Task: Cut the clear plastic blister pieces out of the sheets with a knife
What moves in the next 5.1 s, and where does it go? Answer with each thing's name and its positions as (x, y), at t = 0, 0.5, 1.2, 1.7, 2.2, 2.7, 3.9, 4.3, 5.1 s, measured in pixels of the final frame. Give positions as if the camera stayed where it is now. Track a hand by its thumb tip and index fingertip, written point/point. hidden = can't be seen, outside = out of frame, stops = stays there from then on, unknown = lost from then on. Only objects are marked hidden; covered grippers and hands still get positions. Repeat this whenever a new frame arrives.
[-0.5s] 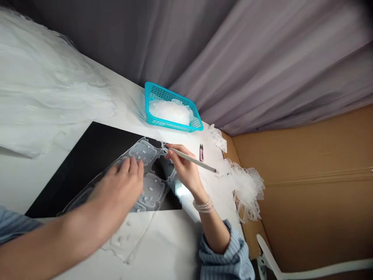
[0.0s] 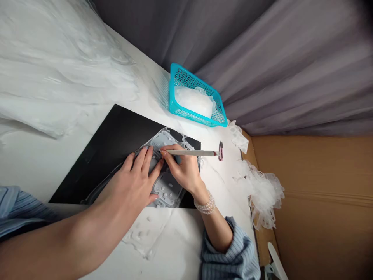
white-handled craft knife: (189, 153) (187, 155) (166, 188) (202, 150) (184, 173) (233, 178) (259, 189) (243, 179) (188, 174)
clear plastic blister sheet: (149, 187) (152, 187) (152, 187) (152, 187) (152, 187) (142, 180) (209, 161) (178, 167) (171, 155)
left hand: (152, 192)/(162, 164) (151, 196)/(163, 167) (144, 193)/(154, 165) (146, 193)/(159, 162) (147, 196)/(159, 164) (162, 133)/(160, 130) (191, 105)/(197, 98) (147, 129)/(124, 138) (145, 185)/(157, 166)
right hand: (163, 150)/(158, 152) (160, 152)/(155, 153) (160, 162)/(153, 155) (175, 143)/(167, 139) (165, 159)/(154, 155) (218, 161)/(207, 167) (224, 168)/(238, 173) (227, 155)/(213, 155) (162, 163)/(155, 165)

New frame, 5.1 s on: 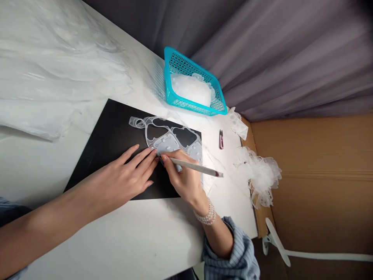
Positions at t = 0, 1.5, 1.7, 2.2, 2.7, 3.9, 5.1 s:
white-handled craft knife: (191, 166) (180, 178) (234, 137) (228, 136) (219, 198) (215, 171) (219, 148)
clear plastic blister sheet: (172, 148) (172, 148) (182, 156) (183, 160) (208, 155) (199, 171) (197, 169)
clear plastic blister piece: (166, 145) (166, 145) (192, 138) (195, 141) (188, 148) (180, 148) (171, 148)
left hand: (150, 179)/(159, 160) (144, 177)/(156, 165) (141, 179)/(145, 178) (147, 175)/(158, 170) (188, 125)/(193, 146) (188, 147)/(183, 146) (181, 139)/(177, 137)
right hand: (164, 157)/(157, 159) (168, 157)/(157, 148) (203, 132)/(199, 128) (213, 130)/(209, 128) (188, 168)/(177, 158) (192, 157)/(205, 156) (193, 141)/(192, 140)

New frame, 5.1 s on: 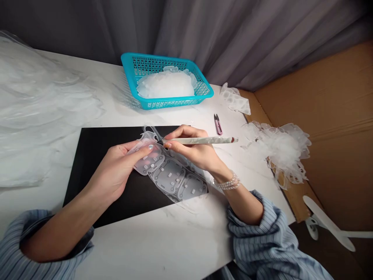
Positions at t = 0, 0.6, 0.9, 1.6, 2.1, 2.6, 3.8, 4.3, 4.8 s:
white-handled craft knife: (198, 141) (197, 143) (195, 154) (191, 157) (189, 160) (185, 159) (191, 159) (191, 157) (170, 159)
clear plastic blister sheet: (175, 173) (175, 173) (173, 174) (175, 173) (174, 174) (177, 175) (176, 175) (164, 175) (152, 156)
clear plastic blister piece: (148, 156) (149, 156) (146, 151) (148, 154) (148, 155) (153, 156) (146, 180) (127, 175) (122, 174)
left hand: (156, 144)/(157, 142) (159, 144)/(158, 142) (159, 148)/(156, 141) (160, 148)/(158, 148) (160, 148)/(157, 145) (166, 156)/(167, 156) (164, 168)/(159, 177) (131, 173)/(124, 155) (111, 193)/(135, 173)
right hand: (163, 144)/(167, 141) (164, 144)/(166, 146) (161, 148)/(161, 152) (157, 144)/(161, 150) (158, 144)/(162, 150) (162, 142)/(163, 147) (157, 152)/(161, 156) (148, 147)/(144, 145) (137, 169)/(137, 173)

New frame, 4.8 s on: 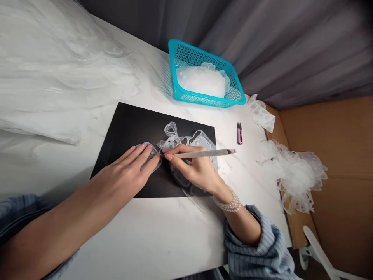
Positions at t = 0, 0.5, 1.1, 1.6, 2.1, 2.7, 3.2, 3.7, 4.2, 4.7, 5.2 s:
white-handled craft knife: (199, 154) (198, 151) (193, 151) (198, 161) (194, 145) (193, 145) (192, 146) (187, 146) (185, 144) (200, 165) (187, 169)
clear plastic blister piece: (149, 156) (151, 157) (151, 157) (149, 156) (149, 159) (149, 161) (150, 162) (148, 163) (149, 164) (148, 167) (144, 170)
left hand: (139, 170)/(159, 158) (156, 163)/(155, 150) (157, 167)/(156, 155) (153, 170)/(160, 154) (155, 168)/(157, 151) (155, 171)/(156, 150) (156, 174)/(157, 150) (156, 176)/(157, 153) (153, 173)/(155, 152) (153, 172)/(153, 159) (153, 158)/(154, 160)
right hand: (167, 155)/(164, 158) (164, 151)/(167, 159) (163, 153)/(163, 160) (168, 160)/(166, 164) (166, 149)/(167, 160) (166, 149)/(166, 159) (165, 148)/(166, 159) (163, 150)/(164, 159) (161, 152)/(163, 159) (174, 143)/(167, 148) (159, 160)/(176, 159)

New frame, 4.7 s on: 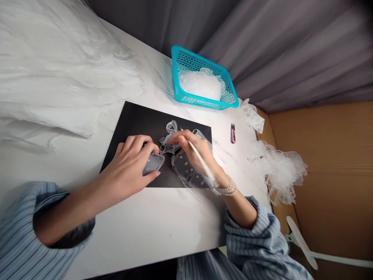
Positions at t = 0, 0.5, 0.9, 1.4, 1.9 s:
white-handled craft knife: (199, 158) (187, 162) (191, 161) (206, 154) (221, 187)
clear plastic blister piece: (152, 161) (149, 162) (152, 165) (160, 160) (164, 158)
left hand: (156, 166)/(157, 154) (157, 152)/(157, 154) (163, 155)/(161, 160) (168, 151)/(171, 144) (167, 154)/(171, 158)
right hand: (177, 139)/(171, 143) (163, 153)/(178, 153) (165, 152)/(182, 151) (178, 137)/(195, 144) (182, 157)/(212, 174)

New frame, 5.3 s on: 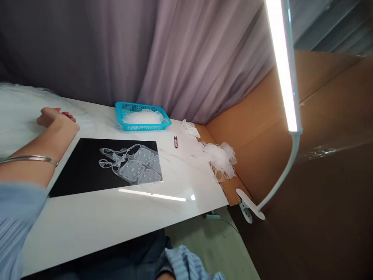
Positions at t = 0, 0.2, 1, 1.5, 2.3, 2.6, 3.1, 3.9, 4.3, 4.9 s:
white-handled craft knife: hidden (139, 216) (184, 127) (158, 155) (159, 164) (152, 181) (148, 183) (175, 133) (163, 140) (164, 140)
clear plastic blister sheet: (135, 165) (135, 165) (135, 165) (135, 165) (135, 165) (135, 165) (135, 165) (136, 163) (127, 154) (127, 154)
clear plastic blister piece: (145, 156) (145, 156) (145, 156) (145, 156) (145, 156) (145, 156) (143, 157) (164, 148) (143, 153) (145, 165)

